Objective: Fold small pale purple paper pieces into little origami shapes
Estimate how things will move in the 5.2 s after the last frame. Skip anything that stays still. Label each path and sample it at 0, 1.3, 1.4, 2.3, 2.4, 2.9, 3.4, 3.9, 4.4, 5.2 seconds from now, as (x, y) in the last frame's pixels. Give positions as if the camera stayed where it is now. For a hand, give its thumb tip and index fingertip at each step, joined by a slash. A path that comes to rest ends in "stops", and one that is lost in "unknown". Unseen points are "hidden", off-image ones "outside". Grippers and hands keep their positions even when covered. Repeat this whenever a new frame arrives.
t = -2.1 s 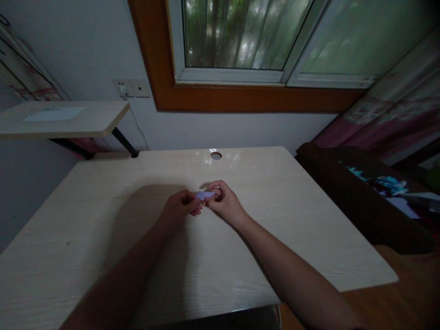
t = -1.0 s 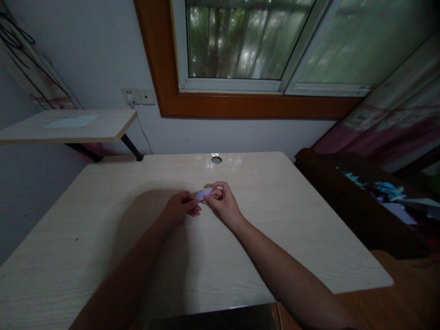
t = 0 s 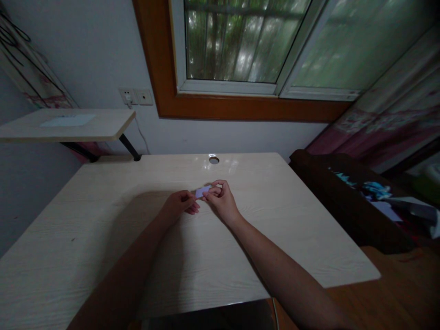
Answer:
left hand: (198, 199)/(195, 203) (197, 197)/(196, 201) (196, 196)/(196, 201) (197, 192)/(195, 196) (197, 193)/(194, 198) (195, 191)/(193, 195) (192, 187)/(189, 194) (193, 187)/(192, 195) (189, 186)/(189, 179) (195, 193)/(197, 188)
right hand: (205, 194)/(214, 186) (203, 190)/(201, 194) (200, 191)/(198, 198) (201, 194)/(199, 197) (201, 196)/(199, 198) (200, 197)/(198, 199) (202, 195)/(200, 196) (201, 192)/(199, 196) (203, 190)/(203, 195) (205, 190)/(203, 188)

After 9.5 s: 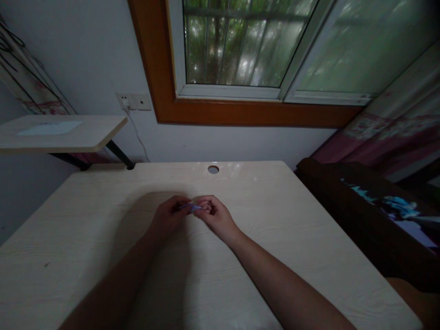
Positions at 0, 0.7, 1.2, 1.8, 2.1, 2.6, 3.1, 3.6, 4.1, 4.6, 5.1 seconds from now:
left hand: (190, 209)/(190, 204) (191, 210)/(191, 206) (192, 210)/(191, 206) (192, 209)/(186, 205) (193, 211)/(188, 207) (194, 211)/(188, 207) (194, 212)/(190, 209) (194, 212)/(190, 207) (195, 213)/(190, 204) (193, 210)/(188, 200) (195, 212)/(194, 212)
right hand: (197, 212)/(198, 203) (197, 211)/(198, 207) stops

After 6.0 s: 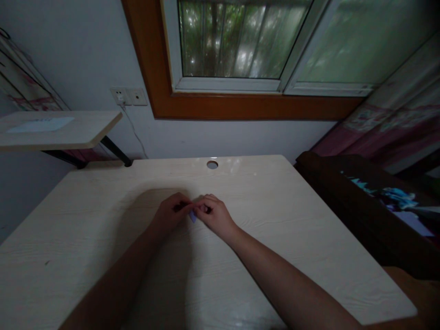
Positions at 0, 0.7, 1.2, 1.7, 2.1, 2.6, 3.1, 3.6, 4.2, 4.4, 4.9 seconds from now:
small folded pale purple paper: (193, 214) (193, 208) (196, 207) (199, 205) (200, 206) (198, 208) (196, 203) stops
left hand: (192, 206)/(191, 208) (190, 205)/(188, 208) (189, 202)/(186, 203) (191, 205)/(190, 207) (192, 206)/(190, 209) (193, 207)/(191, 211) (189, 203)/(188, 207) (191, 205)/(189, 209) (193, 208)/(191, 214) (192, 207)/(191, 215) (194, 211)/(192, 218)
right hand: (195, 209)/(194, 211) (194, 208)/(195, 208) (196, 206)/(197, 205) (196, 207)/(195, 204) (196, 208)/(195, 207) (198, 208)/(196, 208) (201, 200)/(201, 202) (199, 203)/(198, 200) (197, 206)/(197, 196) (197, 205)/(199, 193) (197, 203)/(202, 194)

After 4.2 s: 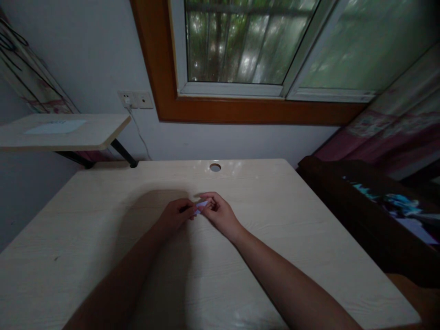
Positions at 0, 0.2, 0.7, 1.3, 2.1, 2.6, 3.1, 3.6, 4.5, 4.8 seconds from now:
left hand: (197, 209)/(195, 215) (196, 209)/(195, 217) (198, 212)/(196, 220) (199, 213)/(199, 218) (198, 211)/(198, 217) (198, 211)/(197, 214) (197, 210)/(195, 214) (191, 200)/(192, 206) (196, 208)/(194, 213) (195, 207)/(195, 213)
right hand: (201, 208)/(201, 198) (201, 207)/(203, 195) (201, 205)/(206, 196) (201, 205)/(203, 194) (202, 205)/(205, 193) (202, 205)/(204, 193) (202, 205)/(205, 193) (202, 205)/(205, 192) (203, 208)/(200, 209) (204, 208)/(200, 209)

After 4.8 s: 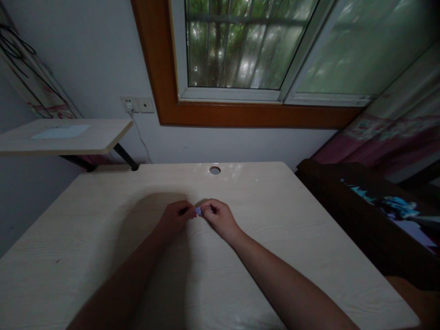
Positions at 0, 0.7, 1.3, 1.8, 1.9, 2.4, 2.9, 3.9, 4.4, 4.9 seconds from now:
right hand: (203, 211)/(200, 212) (204, 209)/(201, 211) (202, 209)/(201, 209) (202, 206)/(202, 207) (201, 206)/(201, 208) (202, 204)/(202, 207) (201, 206)/(201, 209) (205, 211)/(202, 213) (205, 201)/(203, 206) (206, 200)/(204, 205)

